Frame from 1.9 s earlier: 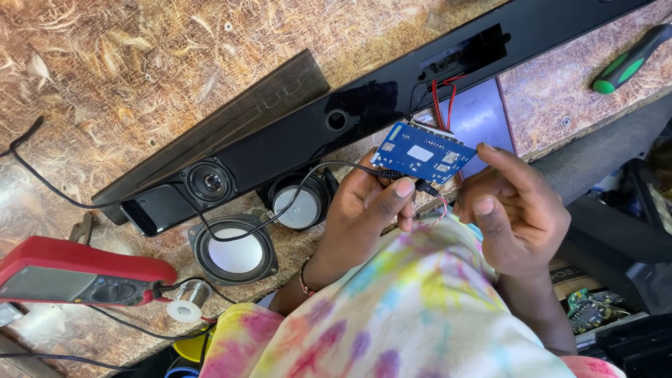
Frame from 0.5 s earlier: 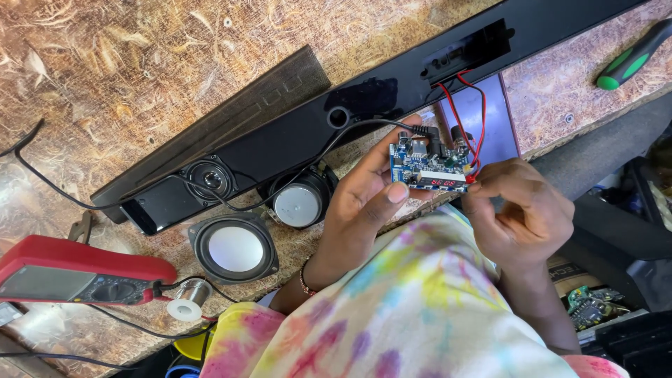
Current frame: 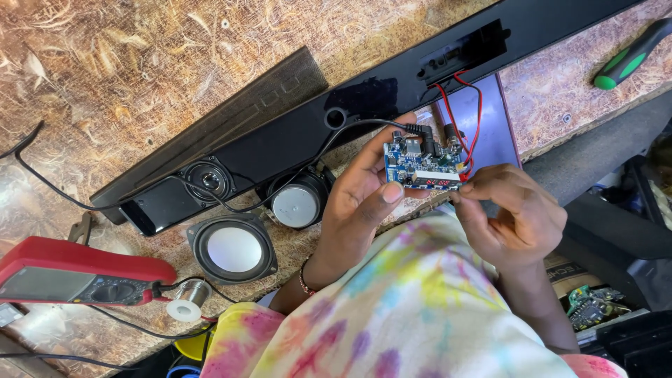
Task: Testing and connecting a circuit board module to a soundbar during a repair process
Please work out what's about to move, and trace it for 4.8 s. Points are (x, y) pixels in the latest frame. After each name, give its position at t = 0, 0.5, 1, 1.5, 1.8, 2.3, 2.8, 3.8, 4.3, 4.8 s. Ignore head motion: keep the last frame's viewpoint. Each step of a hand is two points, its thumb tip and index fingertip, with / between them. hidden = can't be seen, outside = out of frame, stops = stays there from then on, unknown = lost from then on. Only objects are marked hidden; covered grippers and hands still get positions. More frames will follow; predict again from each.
left hand: (396, 188)/(410, 122) (412, 196)/(408, 129) (396, 185)/(402, 124) (395, 171)/(406, 119) (395, 171)/(403, 125) (398, 175)/(420, 117) (426, 177)/(421, 125) stops
right hand: (459, 189)/(470, 190) (457, 192)/(469, 194) (604, 138)/(610, 108) (570, 81)/(573, 69) (560, 69)/(550, 64) (555, 65)/(545, 60) stops

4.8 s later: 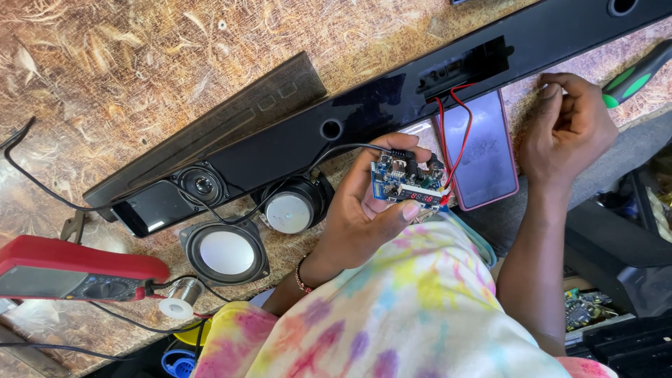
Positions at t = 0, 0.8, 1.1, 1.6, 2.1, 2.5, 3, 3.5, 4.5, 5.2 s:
left hand: (413, 204)/(411, 146) (416, 204)/(413, 145) (416, 201)/(412, 138) (423, 205)/(412, 143) stops

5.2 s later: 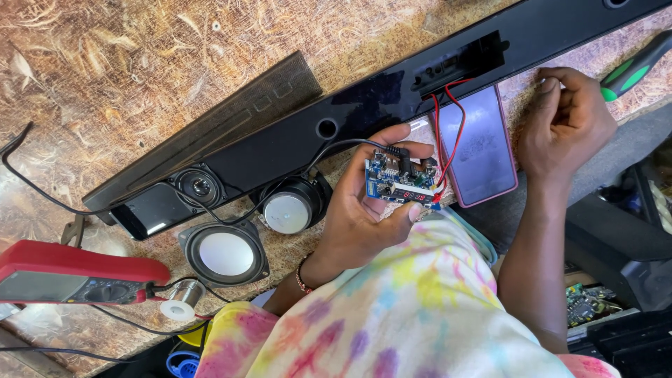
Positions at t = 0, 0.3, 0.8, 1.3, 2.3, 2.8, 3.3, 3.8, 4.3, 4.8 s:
right hand: (556, 77)/(545, 70) (556, 77)/(544, 71) (557, 78)/(544, 72) (556, 76)/(545, 71) (558, 76)/(545, 71) (482, 144)/(516, 98) (446, 160)/(504, 118) (442, 156)/(502, 120) (440, 152)/(502, 94) (441, 157)/(510, 125)

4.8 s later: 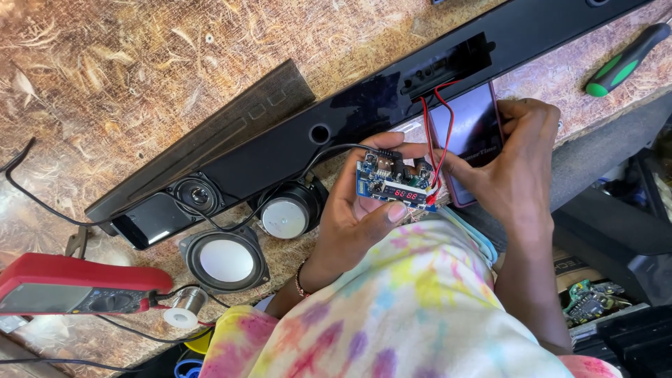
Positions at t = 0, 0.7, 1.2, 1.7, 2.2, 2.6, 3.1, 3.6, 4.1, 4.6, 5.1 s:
right hand: (434, 155)/(501, 121) (434, 147)/(504, 116) (437, 149)/(502, 112) (437, 148)/(502, 114) (437, 148)/(503, 113) (437, 146)/(498, 91) (434, 146)/(503, 110) (436, 144)/(501, 114) (435, 145)/(502, 112) (437, 145)/(500, 105) (439, 144)/(500, 93)

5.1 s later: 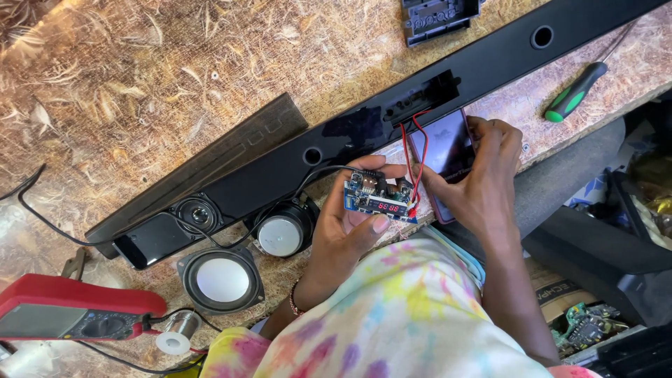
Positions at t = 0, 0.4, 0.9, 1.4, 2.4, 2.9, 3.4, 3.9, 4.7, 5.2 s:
blue circuit board module with LED display: (380, 196) (380, 196) (380, 196) (380, 195) (368, 193) (364, 183) (359, 183) (371, 186) (364, 183) (361, 177)
left hand: (386, 219)/(383, 164) (387, 217)/(382, 163) (387, 217)/(381, 163) (387, 217)/(381, 163) (363, 213)/(380, 149) (353, 201)/(380, 143) (354, 199)/(375, 157) (369, 203)/(382, 169) (361, 200)/(373, 160) (352, 194)/(377, 150)
right hand: (421, 167)/(471, 121) (420, 169)/(471, 128) (423, 168)/(477, 132) outside/(481, 366) (566, 211)/(550, 193) (525, 177)/(584, 170) (554, 190)/(597, 163) (547, 187)/(585, 167) (541, 179)/(576, 171) (545, 188)/(579, 174)

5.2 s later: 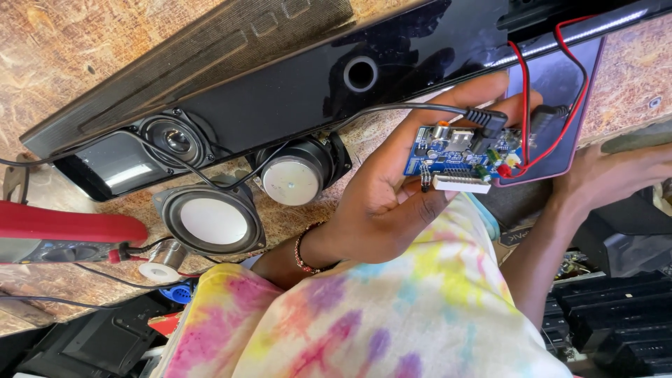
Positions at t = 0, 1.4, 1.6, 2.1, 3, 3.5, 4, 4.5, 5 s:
left hand: (448, 191)/(491, 105) (448, 187)/(486, 85) (451, 184)/(487, 90) (449, 184)/(481, 102) (444, 184)/(454, 114) stops
right hand: (611, 151)/(671, 144) (612, 153)/outside (611, 154)/outside (612, 149)/outside (611, 153)/outside (614, 154)/outside (613, 156)/outside (611, 161)/outside (612, 161)/outside

